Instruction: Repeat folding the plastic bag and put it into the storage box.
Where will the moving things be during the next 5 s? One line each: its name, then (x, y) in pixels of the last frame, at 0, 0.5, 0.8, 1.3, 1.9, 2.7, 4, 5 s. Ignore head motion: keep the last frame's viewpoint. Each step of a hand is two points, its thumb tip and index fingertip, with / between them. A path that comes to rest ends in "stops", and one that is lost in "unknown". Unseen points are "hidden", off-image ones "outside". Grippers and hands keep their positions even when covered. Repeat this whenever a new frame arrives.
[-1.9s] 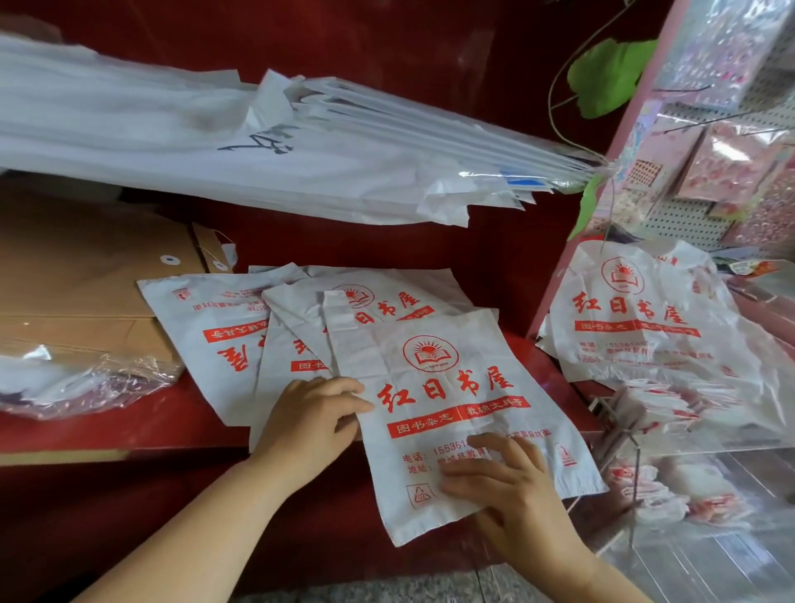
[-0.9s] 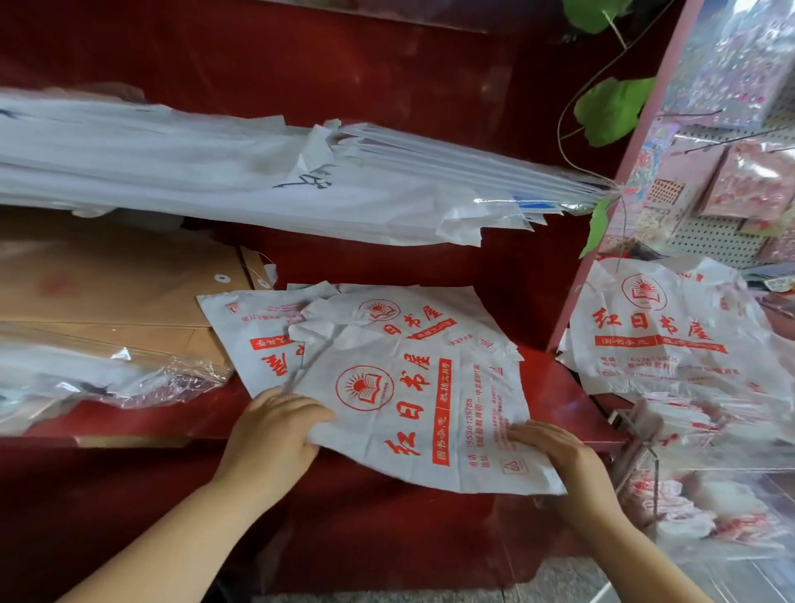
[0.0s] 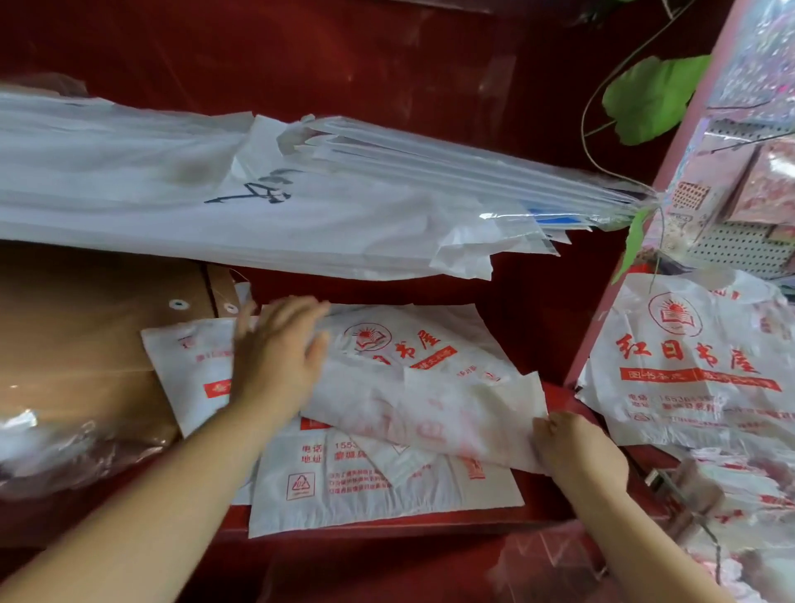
white plastic bag with red print: (429, 408) (429, 417) (432, 419) (439, 424) (442, 429) (443, 435) (438, 431) (401, 440)
left hand: (321, 327)/(324, 312) (393, 414)/(397, 375) (395, 412)/(399, 376) (385, 366)/(391, 353) (381, 374)/(380, 376) (409, 380)/(419, 378) (378, 404)/(373, 393) (332, 458)/(348, 415)
right hand: (546, 411)/(542, 435) (537, 403)/(548, 418) (550, 409)/(556, 401) (480, 441)/(468, 451) (497, 440)/(487, 431) (475, 464)/(471, 458) (547, 439)/(566, 392) (450, 581)/(415, 506)

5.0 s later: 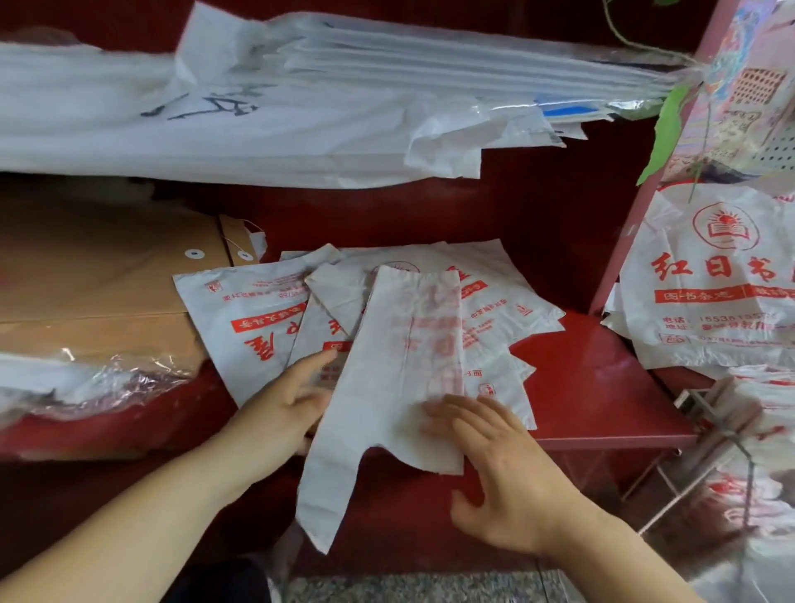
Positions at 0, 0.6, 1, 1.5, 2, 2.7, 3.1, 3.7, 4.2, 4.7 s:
white plastic bag with red print: (404, 367) (409, 370) (408, 368) (419, 375) (421, 375) (422, 381) (419, 385) (416, 371) (418, 377) (416, 364)
left hand: (336, 386)/(349, 344) (321, 484)/(363, 407) (338, 448)/(374, 426) (364, 448)/(386, 432) (328, 454)/(368, 426) (401, 463)/(409, 477) (367, 481)/(395, 433) (356, 457)/(395, 422) (378, 475)/(394, 474) (365, 388)/(378, 382)
right hand: (454, 495)/(421, 429) (461, 434)/(449, 427) (471, 445)/(472, 441) (494, 453)/(492, 450) (498, 451)/(495, 450) (508, 459)/(500, 456) (507, 456)/(501, 449) (504, 441)/(481, 427) (497, 437)/(485, 429) (482, 400)/(478, 403)

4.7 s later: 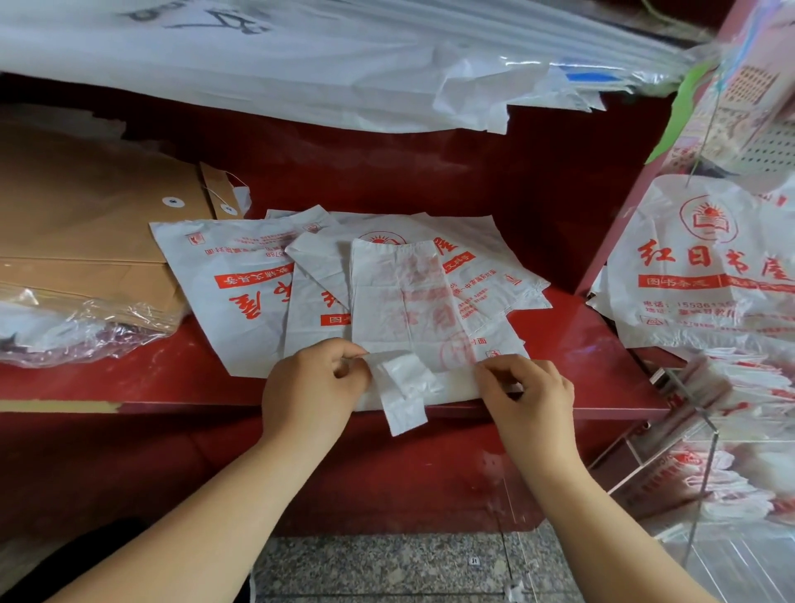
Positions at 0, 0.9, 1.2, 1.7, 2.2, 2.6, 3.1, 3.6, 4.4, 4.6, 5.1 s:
white plastic bag with red print: (412, 329) (420, 327) (420, 328) (421, 332) (420, 346) (417, 348) (421, 349) (426, 354) (424, 346) (426, 349) (430, 360)
left hand: (360, 350)/(372, 345) (416, 422)/(398, 379) (392, 405)/(390, 386) (404, 382)/(390, 392) (392, 391)/(384, 390) (375, 361)/(350, 301) (378, 376)/(399, 361) (385, 406)/(412, 381) (411, 337)/(361, 292) (407, 330)/(354, 346) (411, 407)/(413, 357)
right hand: (474, 368)/(471, 370) (455, 406)/(466, 381) (476, 393)/(469, 390) (474, 391)/(455, 369) (478, 366)/(477, 386) (466, 350)/(461, 360) (469, 360)/(479, 321) (461, 425)/(459, 362) (471, 341)/(485, 301) (458, 349)/(478, 319) (462, 403)/(451, 332)

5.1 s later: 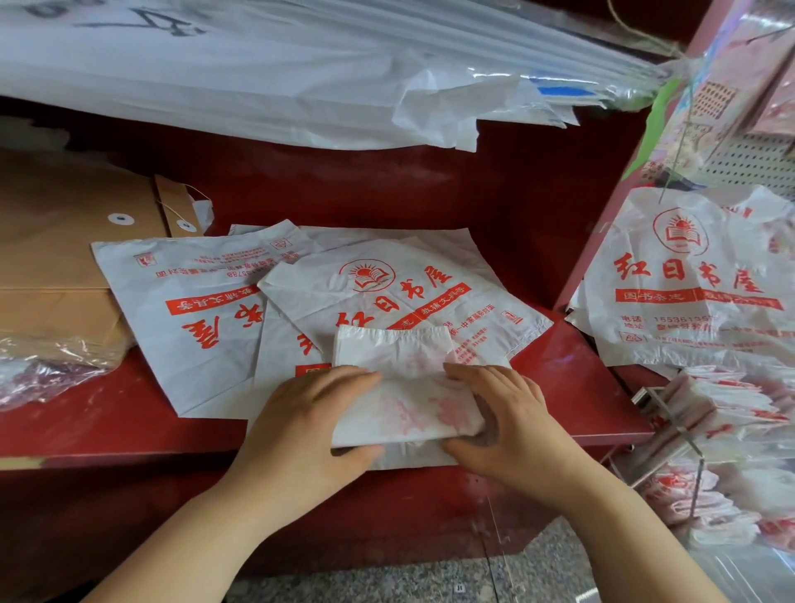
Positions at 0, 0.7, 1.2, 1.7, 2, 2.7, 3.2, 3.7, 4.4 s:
white plastic bag with red print: (404, 392) (408, 389) (406, 406) (570, 375) (788, 484) outside outside outside outside
left hand: (384, 446)/(386, 387) (379, 377)/(367, 380) (355, 427)/(354, 395) (495, 407)/(503, 431) (683, 490)/(690, 507) (739, 496)/(725, 405) (713, 503)/(785, 421) (719, 518)/outside (401, 457)/(370, 427)
right hand: (438, 441)/(427, 359) (445, 361)/(438, 347) (433, 416)/(432, 384) (502, 422)/(501, 394) (683, 495)/(709, 514) outside outside outside (482, 449)/(464, 412)

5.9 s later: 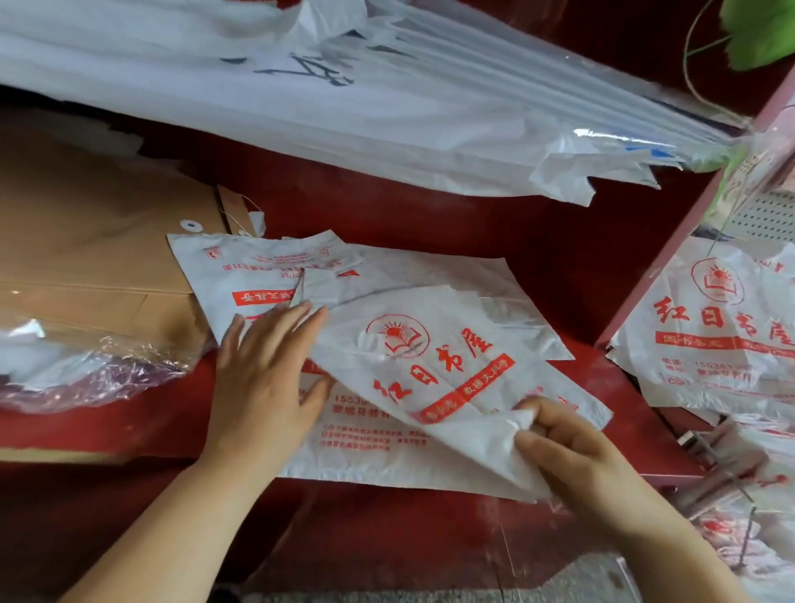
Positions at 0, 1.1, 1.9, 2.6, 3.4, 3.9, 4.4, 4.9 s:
white plastic bag with red print: (441, 379) (435, 423) (434, 399) (429, 408) (424, 393) (433, 364) (434, 369) (442, 372)
left hand: (319, 392)/(319, 318) (383, 304)/(391, 287) (415, 282)/(413, 273) (356, 296)/(355, 252) (329, 423)/(354, 366) (283, 284)/(280, 257) (421, 318)/(410, 288) (465, 386)/(471, 347)

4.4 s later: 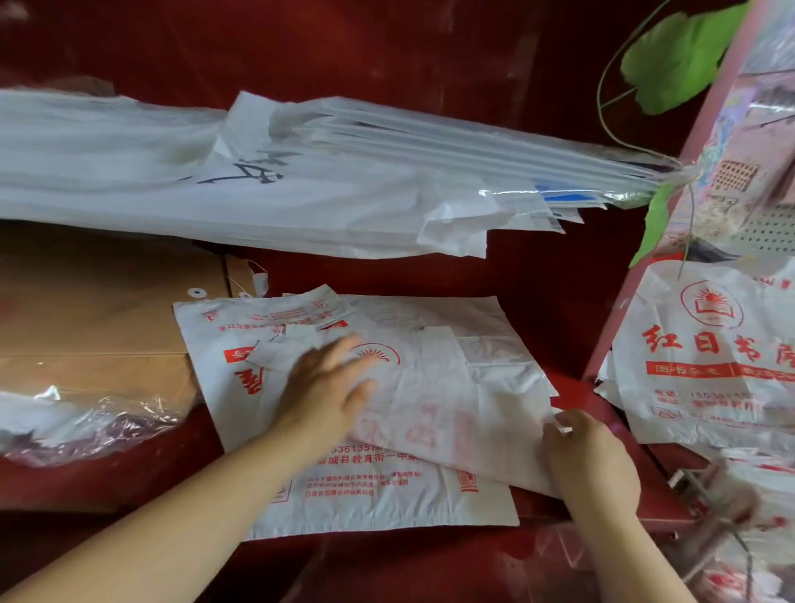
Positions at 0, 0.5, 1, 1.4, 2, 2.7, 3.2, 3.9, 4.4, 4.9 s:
white plastic bag with red print: (435, 410) (448, 412) (452, 422) (457, 424) (441, 429) (434, 438) (434, 438) (434, 425) (432, 428) (437, 415)
left hand: (378, 363)/(378, 334) (436, 427)/(445, 388) (441, 431)/(448, 389) (433, 385)/(438, 354) (421, 387)/(411, 379) (387, 424)/(405, 406) (370, 471)/(380, 442) (363, 475)/(397, 457) (373, 518)/(378, 513) (374, 440)/(385, 445)
right hand: (555, 417)/(553, 407) (564, 425)/(583, 371) (522, 450)/(530, 415) (540, 462)/(544, 424) (552, 449)/(554, 404) (470, 443)/(455, 409) (437, 538)/(444, 470) (502, 489)/(482, 477) (473, 510)/(471, 509) (492, 458)/(491, 480)

